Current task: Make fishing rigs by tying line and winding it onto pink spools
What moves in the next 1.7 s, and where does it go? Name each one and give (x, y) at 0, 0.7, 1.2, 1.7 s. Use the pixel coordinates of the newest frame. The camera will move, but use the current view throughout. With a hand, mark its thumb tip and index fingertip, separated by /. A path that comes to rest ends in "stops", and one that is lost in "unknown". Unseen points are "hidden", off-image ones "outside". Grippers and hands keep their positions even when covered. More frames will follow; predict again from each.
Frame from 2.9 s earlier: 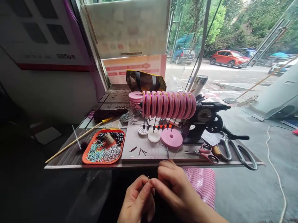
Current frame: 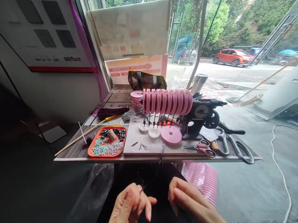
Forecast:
right hand: (173, 188)/(174, 204) (192, 171)/(164, 172) (168, 196)/(160, 194) (145, 189)/(143, 190)

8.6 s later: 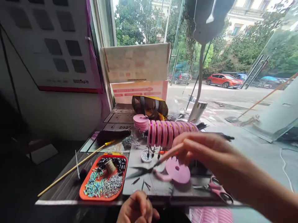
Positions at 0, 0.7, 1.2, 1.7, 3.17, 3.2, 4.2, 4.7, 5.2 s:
pink-handled pliers: (151, 170) outside outside (194, 213) (172, 206) (172, 206) outside outside outside
right hand: (181, 143)/(173, 155) outside (205, 215)/(199, 220) outside outside outside outside outside outside

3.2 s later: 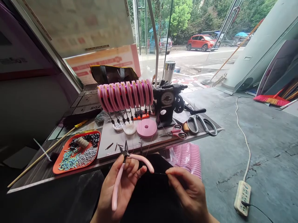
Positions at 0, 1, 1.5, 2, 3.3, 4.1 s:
pink-handled pliers: (127, 155) (115, 194) (129, 189) (135, 196) (131, 216) (133, 217)
thin dark fishing line rig: (156, 173) (129, 177) (115, 179) (119, 185) (123, 205) (123, 204)
left hand: (126, 156)/(127, 166) (129, 182)/(131, 177) (108, 182)/(111, 200) (111, 192)/(115, 213) (112, 219)/outside (117, 214)/outside
right hand: (169, 176)/(165, 176) (147, 212)/(120, 212) (141, 214)/(134, 204) (148, 200)/(142, 194) outside outside

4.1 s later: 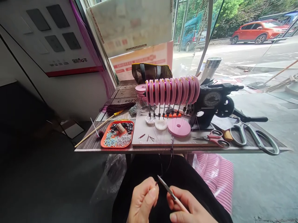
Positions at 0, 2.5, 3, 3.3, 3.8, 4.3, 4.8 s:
pink-handled pliers: (171, 195) (247, 127) stops
wooden tool with red band: (228, 135) hidden (233, 165) (184, 176) (176, 156) (173, 135) (171, 135)
thin dark fishing line rig: (157, 182) hidden hidden hidden (168, 166) (167, 157) (166, 149)

